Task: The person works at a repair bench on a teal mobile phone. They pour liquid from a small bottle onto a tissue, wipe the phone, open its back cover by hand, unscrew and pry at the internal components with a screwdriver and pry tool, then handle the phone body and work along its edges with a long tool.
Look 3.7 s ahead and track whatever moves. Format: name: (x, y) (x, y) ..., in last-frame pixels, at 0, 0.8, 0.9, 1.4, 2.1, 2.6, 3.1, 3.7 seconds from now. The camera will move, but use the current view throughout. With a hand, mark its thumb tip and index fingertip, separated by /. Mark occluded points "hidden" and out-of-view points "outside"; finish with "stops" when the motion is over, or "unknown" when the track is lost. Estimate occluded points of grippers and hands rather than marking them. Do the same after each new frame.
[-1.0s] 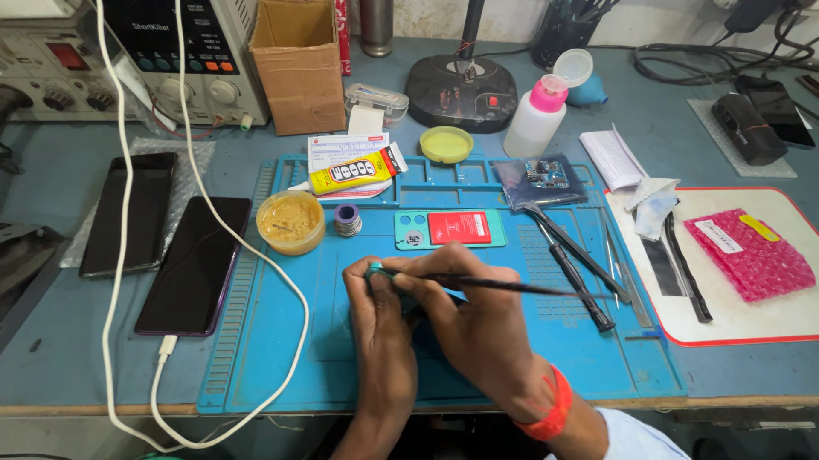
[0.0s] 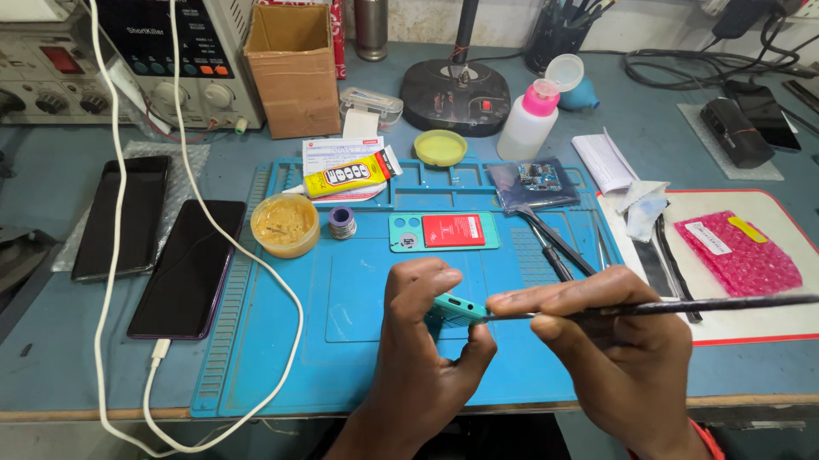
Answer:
teal phone body: (453, 313) (460, 306) (460, 306) (460, 300) (478, 306) (473, 301) (484, 297) (474, 315)
long thin black tool: (665, 307) (666, 316) (665, 317) (634, 404) (683, 334) (656, 265) (660, 351) (707, 304)
left hand: (484, 326)/(447, 273) (485, 320)/(456, 263) (485, 320)/(459, 261) (485, 316)/(466, 254) (496, 326)/(487, 255) (495, 322)/(481, 242) (503, 326)/(491, 237) (463, 332)/(479, 308)
right hand: (543, 318)/(558, 304) (545, 318)/(561, 304) (543, 317)/(560, 306) (526, 326)/(530, 327) (528, 311)/(547, 301) (520, 282)/(534, 270) (527, 298)/(546, 291) (602, 303)/(611, 296)

